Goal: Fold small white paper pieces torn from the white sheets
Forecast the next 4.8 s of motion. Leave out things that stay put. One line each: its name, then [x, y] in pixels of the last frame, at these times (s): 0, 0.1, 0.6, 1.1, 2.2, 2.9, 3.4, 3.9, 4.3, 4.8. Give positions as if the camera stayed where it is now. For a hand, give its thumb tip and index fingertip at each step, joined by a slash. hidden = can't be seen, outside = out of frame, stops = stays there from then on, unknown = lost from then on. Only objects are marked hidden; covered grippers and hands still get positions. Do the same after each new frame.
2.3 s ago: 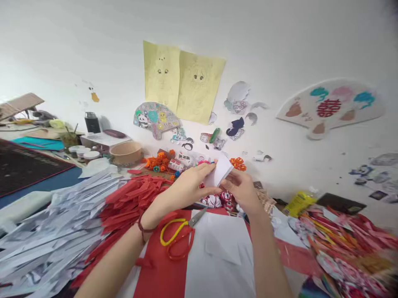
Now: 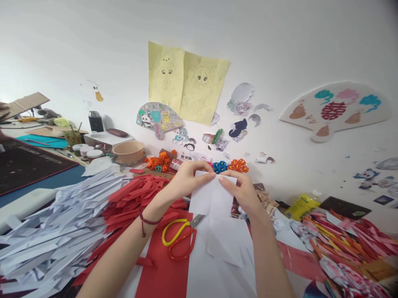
small creased white paper piece: [213, 195] [212, 196] [214, 198] [216, 202] [217, 197] [215, 192] [216, 178] [216, 178] [208, 174] [211, 164]
left hand: [214, 173]/[214, 177] [215, 175]/[214, 178] [217, 178]/[217, 181] [219, 175]/[220, 177] [215, 173]/[216, 176] [220, 175]/[217, 171] [211, 164]/[209, 168] [211, 164]/[208, 170] [208, 162]/[203, 169] [213, 165]/[211, 166]
right hand: [219, 178]/[217, 181] [219, 178]/[217, 180] [220, 179]/[218, 184] [222, 175]/[220, 179] [225, 175]/[224, 176] [230, 172]/[228, 172] [225, 172]/[222, 169] [228, 170]/[227, 167] stops

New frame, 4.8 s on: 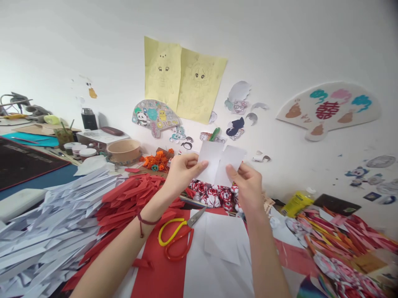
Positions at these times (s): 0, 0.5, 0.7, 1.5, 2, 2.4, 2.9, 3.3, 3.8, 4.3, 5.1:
small creased white paper piece: [209, 161] [205, 156] [208, 155] [211, 155] [214, 159] [213, 161] [214, 168] [212, 170] [196, 211] stops
torn white paper half: [230, 165] [240, 165] [237, 163] [243, 161] [236, 160] [230, 163] hidden hidden hidden hidden hidden
small white paper square: [223, 240] [223, 240] [223, 240] [223, 240] [223, 240] [223, 240] [223, 240] [223, 240] [223, 240] [223, 240] [221, 250]
left hand: [210, 163]/[209, 164] [206, 159]/[205, 162] [206, 159]/[204, 164] [211, 166]/[210, 164] [213, 169]/[212, 170] [211, 167]/[206, 174] [208, 165]/[200, 177] [207, 169]/[200, 177] [193, 183]/[192, 187] [210, 197]/[206, 202] [206, 234]/[203, 235]
right hand: [228, 167]/[226, 163] [234, 166]/[235, 165] [232, 166]/[229, 166] [227, 170]/[229, 178] [230, 168]/[228, 177] [226, 169]/[222, 181] [215, 176]/[216, 194] [212, 180]/[214, 191] [218, 213]/[216, 213] [218, 218]/[213, 213] [228, 226]/[222, 216]

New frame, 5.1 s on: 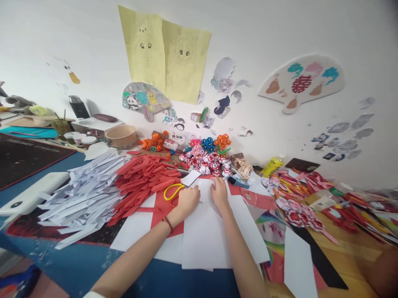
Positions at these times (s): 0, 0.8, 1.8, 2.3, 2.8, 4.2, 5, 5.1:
small white paper square: [207, 196] [206, 184] [206, 179] [208, 179] [205, 178] [207, 179] [196, 187] [196, 187]
left hand: [198, 191]/[196, 192] [196, 185]/[196, 190] [196, 184]/[196, 191] [196, 184]/[197, 190] [196, 184]/[196, 190] [205, 192]/[208, 179] [198, 184]/[196, 183] [198, 185]/[196, 183]
right hand: [215, 185]/[211, 179] [217, 180]/[218, 175] [210, 181]/[207, 181] [210, 183]/[207, 183] [208, 182]/[204, 186] [206, 185]/[207, 194] [203, 188]/[202, 199] [201, 188]/[201, 198]

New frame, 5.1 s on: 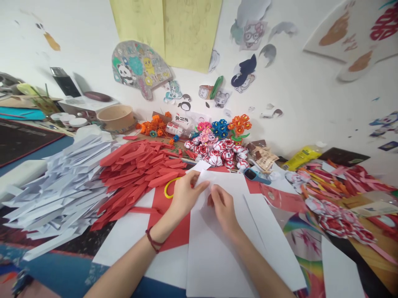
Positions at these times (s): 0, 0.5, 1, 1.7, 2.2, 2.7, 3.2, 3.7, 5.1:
small white paper square: [206, 187] [210, 186] [210, 186] [210, 189] [210, 192] [208, 195] [208, 195] [208, 196] [208, 206]
left hand: [208, 182]/[205, 179] [211, 182]/[210, 181] [210, 182]/[209, 183] [211, 183]/[210, 185] [212, 185]/[211, 186] [211, 181]/[210, 182] [211, 182]/[210, 182] [211, 181]/[209, 183] [206, 177]/[201, 187]
right hand: [212, 188]/[211, 200] [216, 187]/[217, 199] [216, 188]/[217, 201] [219, 187]/[220, 202] [221, 186]/[219, 193] [218, 188]/[217, 195] [217, 189]/[216, 195] [218, 189]/[217, 196] [215, 194]/[218, 205]

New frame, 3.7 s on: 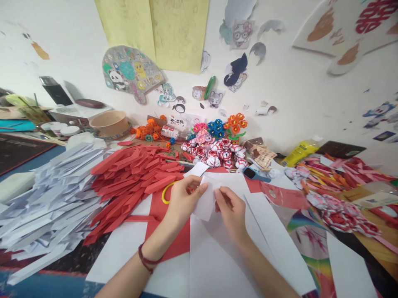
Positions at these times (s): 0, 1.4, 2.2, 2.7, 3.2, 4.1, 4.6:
small white paper square: [206, 199] [207, 210] [207, 211] [206, 210] [205, 219] [213, 215] [223, 211]
left hand: [208, 183]/[207, 185] [203, 179]/[199, 190] [206, 181]/[199, 196] [205, 181]/[199, 195] [209, 188]/[200, 201] [214, 191]/[200, 204] [222, 197]/[212, 210]
right hand: [216, 191]/[216, 199] [214, 196]/[217, 208] [214, 196]/[218, 208] [214, 195]/[218, 207] [213, 194]/[214, 205] [222, 192]/[219, 200] [232, 187]/[229, 194]

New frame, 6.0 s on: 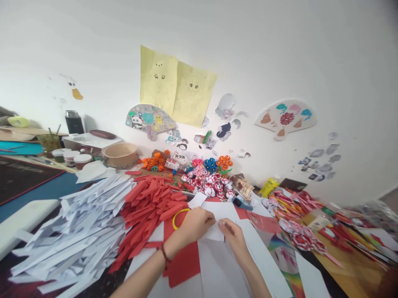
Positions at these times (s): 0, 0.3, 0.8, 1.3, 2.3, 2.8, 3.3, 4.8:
small white paper square: [216, 231] [209, 221] [209, 221] [209, 223] [212, 225] [221, 209] [209, 222] [207, 215]
left hand: [211, 221]/[212, 226] [205, 212]/[207, 216] [206, 212]/[207, 215] [206, 214]/[207, 218] [205, 216]/[207, 219] [199, 209]/[200, 212] [202, 211]/[203, 214] [199, 202]/[201, 205]
right hand: [219, 223]/[218, 227] [211, 209]/[211, 217] [212, 216]/[209, 219] [214, 216]/[212, 220] [218, 214]/[215, 218] [233, 206]/[232, 209] [212, 213]/[209, 214] [209, 210]/[208, 211]

